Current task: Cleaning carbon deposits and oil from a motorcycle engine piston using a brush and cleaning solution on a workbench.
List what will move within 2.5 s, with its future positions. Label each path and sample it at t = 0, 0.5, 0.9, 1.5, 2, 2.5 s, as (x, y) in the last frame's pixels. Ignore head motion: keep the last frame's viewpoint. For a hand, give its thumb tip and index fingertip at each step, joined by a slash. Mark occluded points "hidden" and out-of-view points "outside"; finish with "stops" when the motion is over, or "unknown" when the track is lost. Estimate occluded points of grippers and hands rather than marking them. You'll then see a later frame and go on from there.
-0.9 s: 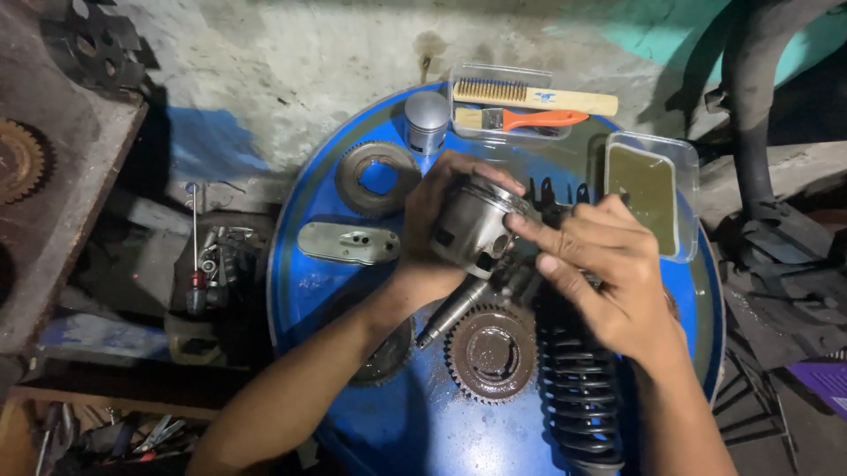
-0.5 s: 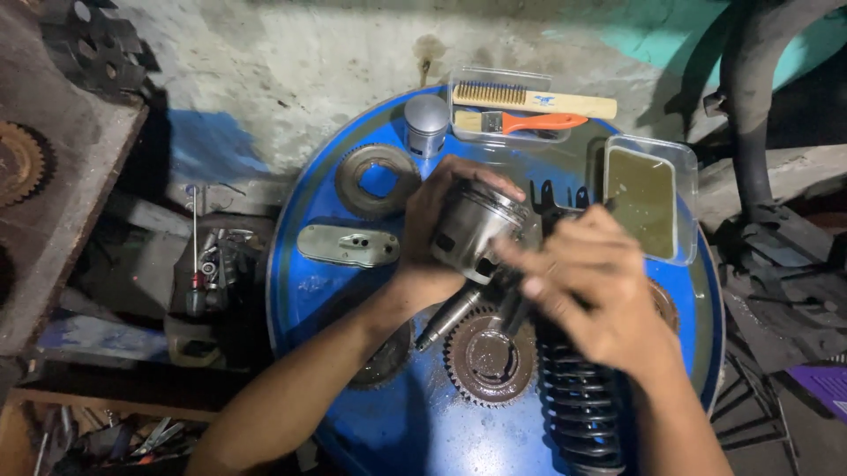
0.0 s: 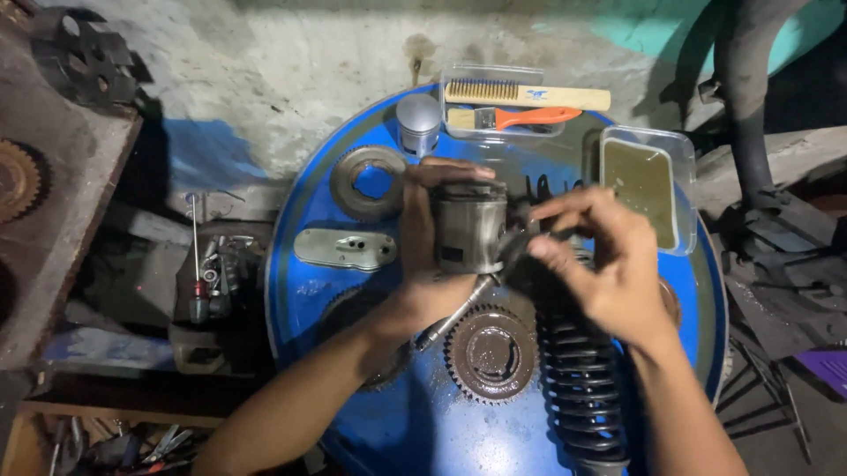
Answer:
dirty metal engine piston: (470, 229) (480, 234) (477, 237) (482, 234) (483, 243) (485, 236)
left hand: (414, 196)/(471, 182) (433, 194)/(482, 189) (426, 197)/(481, 191) (456, 182)/(486, 194) (453, 188)/(494, 205) (499, 217)/(501, 197)
right hand: (529, 243)/(537, 216) (553, 220)/(570, 230) (550, 228)/(564, 244) (513, 270)/(521, 286) (495, 295)/(511, 297) (498, 276)/(516, 292)

